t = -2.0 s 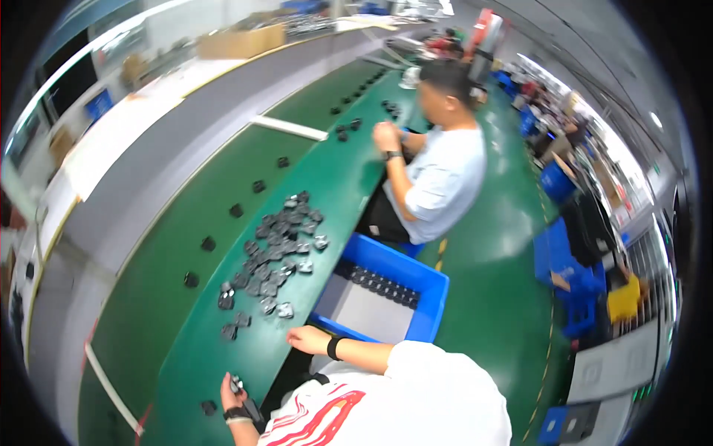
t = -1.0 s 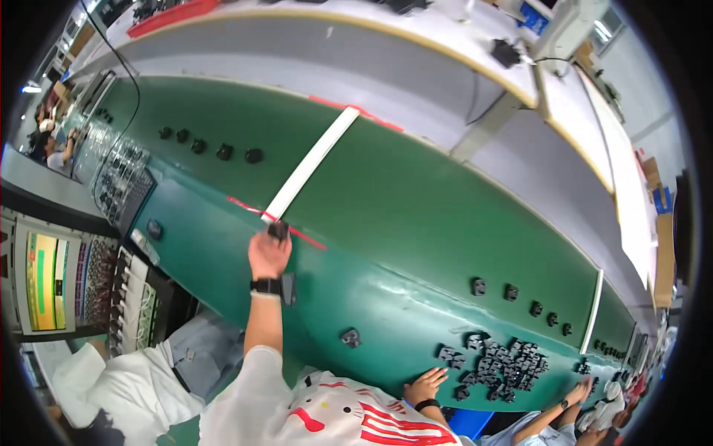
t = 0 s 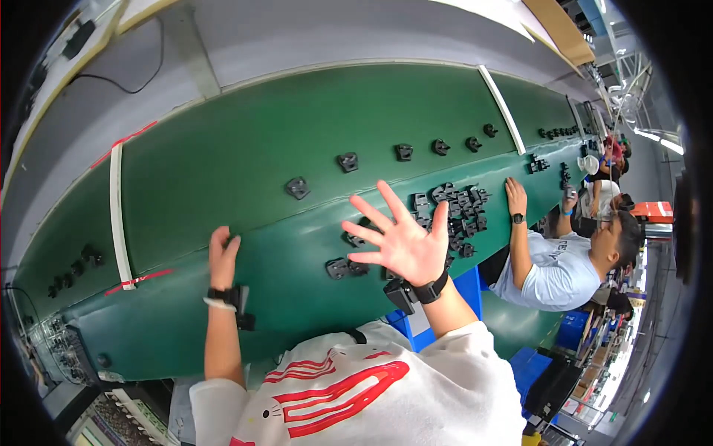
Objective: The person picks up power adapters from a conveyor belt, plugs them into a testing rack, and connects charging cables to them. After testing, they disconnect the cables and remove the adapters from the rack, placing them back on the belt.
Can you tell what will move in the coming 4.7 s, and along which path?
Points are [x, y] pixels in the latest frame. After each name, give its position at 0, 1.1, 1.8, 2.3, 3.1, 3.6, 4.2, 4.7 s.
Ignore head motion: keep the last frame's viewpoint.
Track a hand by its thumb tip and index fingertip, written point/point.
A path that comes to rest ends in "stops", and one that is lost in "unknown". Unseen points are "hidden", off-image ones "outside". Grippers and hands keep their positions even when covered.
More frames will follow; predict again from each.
black power adapter: hidden [374, 158] outside outside outside outside outside outside
black power adapter: [297, 187] [298, 239] outside outside outside outside outside outside
left hand: [239, 238]/[230, 227] [312, 249]/[294, 230] outside outside outside outside outside outside

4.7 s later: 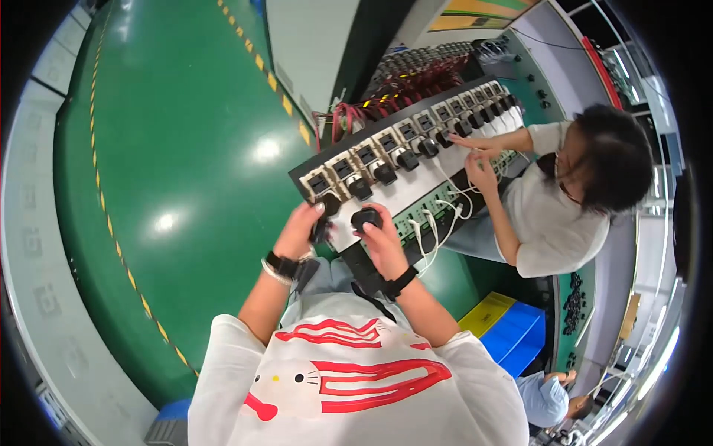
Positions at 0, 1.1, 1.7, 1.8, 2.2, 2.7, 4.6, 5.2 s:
black power adapter: [367, 220] [344, 202] [333, 201] [330, 200] stops
white charging cable: [421, 245] [421, 245] [421, 245] [421, 245] [421, 245] [421, 245] [374, 257] [353, 283]
black power adapter: [329, 204] [343, 169] stops
right hand: [367, 226]/[366, 207] [339, 210]/[354, 196] [328, 210]/[344, 201] [327, 210]/[343, 200] [322, 212]/[337, 198] [398, 280]/[391, 277] [336, 217]/[333, 225] [435, 266]/[429, 265]

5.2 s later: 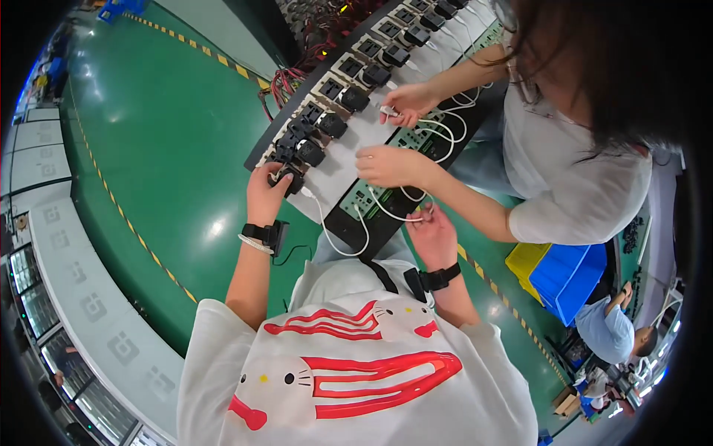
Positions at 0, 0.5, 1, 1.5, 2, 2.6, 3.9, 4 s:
white charging cable: [396, 215] [392, 223] [342, 224] [341, 224] [334, 225] stops
white charging cable: [414, 197] [414, 197] [414, 197] [414, 197] [365, 154] [355, 141] [407, 167] [405, 167]
left hand: [287, 178]/[279, 167] [312, 153]/[306, 139] [312, 154]/[307, 142] [313, 153]/[308, 140] [319, 145]/[314, 134] [334, 129]/[326, 116] stops
right hand: [433, 210]/[425, 211] [401, 272]/[391, 261] [330, 167]/[328, 175] [328, 163]/[330, 171] [365, 159]/[369, 152] [346, 143]/[351, 142] stops

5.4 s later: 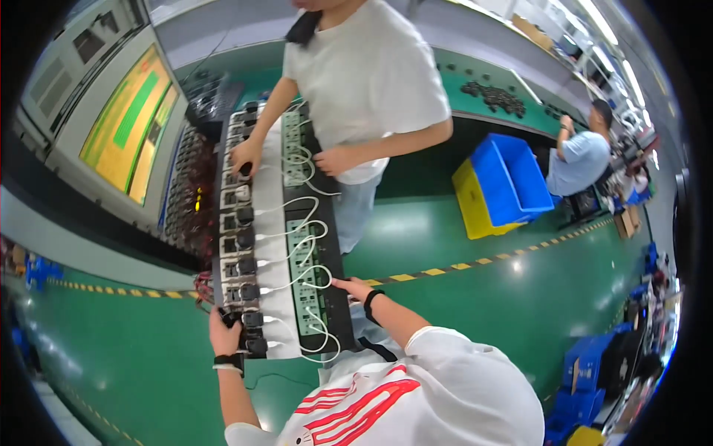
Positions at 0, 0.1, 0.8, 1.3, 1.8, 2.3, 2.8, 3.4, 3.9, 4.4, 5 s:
black power adapter: hidden hidden hidden hidden hidden hidden hidden [465, 150] [470, 209] [350, 196] [254, 178]
black power adapter: hidden hidden hidden hidden hidden hidden hidden [461, 172] [458, 232] [422, 279] [340, 251]
black power adapter: [228, 318] [217, 315] [423, 235] [464, 150] [448, 93] [450, 98] [451, 102] [459, 184] [470, 242] [427, 290] [321, 254]
black power adapter: hidden hidden [412, 260] [454, 172] [443, 111] [453, 115] [455, 121] [466, 177] [473, 235] [439, 278] [356, 253]
left hand: [238, 319]/[221, 302] [226, 321]/[210, 309] [405, 246]/[409, 238] [449, 155]/[458, 162] [435, 99]/[446, 106] [440, 105]/[446, 112] [443, 115]/[446, 116] [445, 204]/[448, 181] [464, 255]/[452, 236] [425, 310]/[416, 286] [324, 275]/[323, 251]
right hand: [337, 278]/[344, 283] [333, 277]/[345, 280] [387, 291]/[390, 294] [432, 204]/[431, 211] [447, 87]/[443, 92] [424, 64]/[430, 67] [430, 71]/[432, 73] [463, 151]/[453, 158] [470, 216]/[458, 219] [341, 190]/[339, 207] [255, 183]/[248, 175]

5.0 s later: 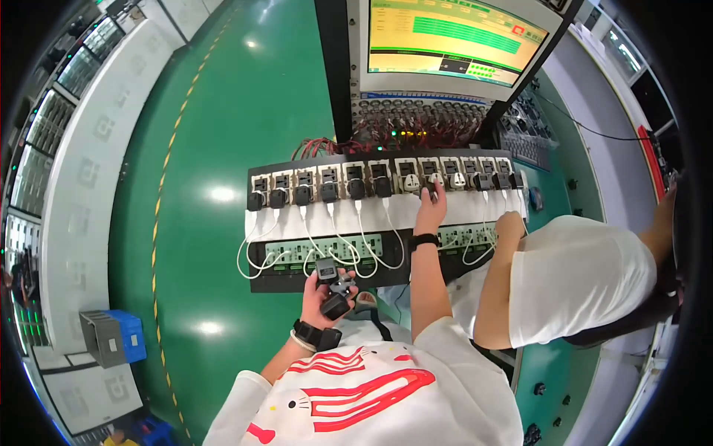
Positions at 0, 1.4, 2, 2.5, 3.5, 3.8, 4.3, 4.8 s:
black power adapter: [430, 190] [416, 187] stops
black power adapter: [341, 289] [453, 188] [441, 185] stops
black power adapter: [326, 270] [324, 243] [319, 231] [375, 236] [463, 184] stops
black power adapter: [334, 306] [315, 270] [312, 263] [322, 274] [317, 270] [325, 252] [341, 249] [493, 199]
left hand: [312, 271]/[339, 271] [323, 246]/[332, 230] [321, 238]/[325, 216] [336, 250]/[348, 240] [313, 244]/[326, 246] [318, 239]/[329, 238] [333, 237]/[339, 236] [316, 247]/[319, 240]
right hand: [424, 190]/[433, 182] [443, 190]/[455, 179] [412, 203]/[419, 179] [384, 241]/[380, 232] [458, 192]/[471, 175] [418, 217]/[422, 210] [347, 255]/[350, 237] [491, 197]/[503, 198]

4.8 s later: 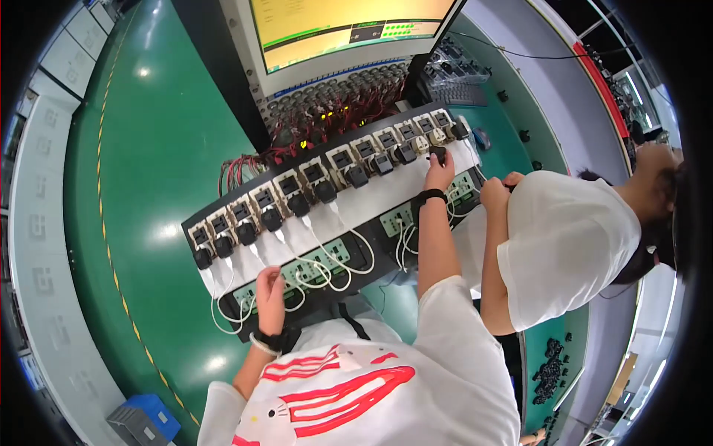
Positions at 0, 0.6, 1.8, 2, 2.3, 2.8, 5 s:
black power adapter: [438, 155] [436, 150] hidden hidden hidden hidden [425, 141]
black power adapter: hidden hidden [563, 281] [560, 265] [554, 246] [612, 285] [410, 224]
black power adapter: hidden hidden [561, 255] [561, 255] [557, 241] [618, 277] [391, 228]
left hand: [280, 280]/[280, 271] [290, 274]/[291, 268] [377, 299]/[372, 295] [364, 318]/[359, 315] [347, 350]/[342, 349] [420, 327]/[416, 324] [384, 222]/[390, 220]
right hand: [435, 154]/[447, 150] [430, 159]/[446, 151] [561, 276]/[566, 279] [559, 259]/[559, 264] [551, 244]/[556, 243] [607, 283]/[617, 275] [411, 233]/[412, 215]

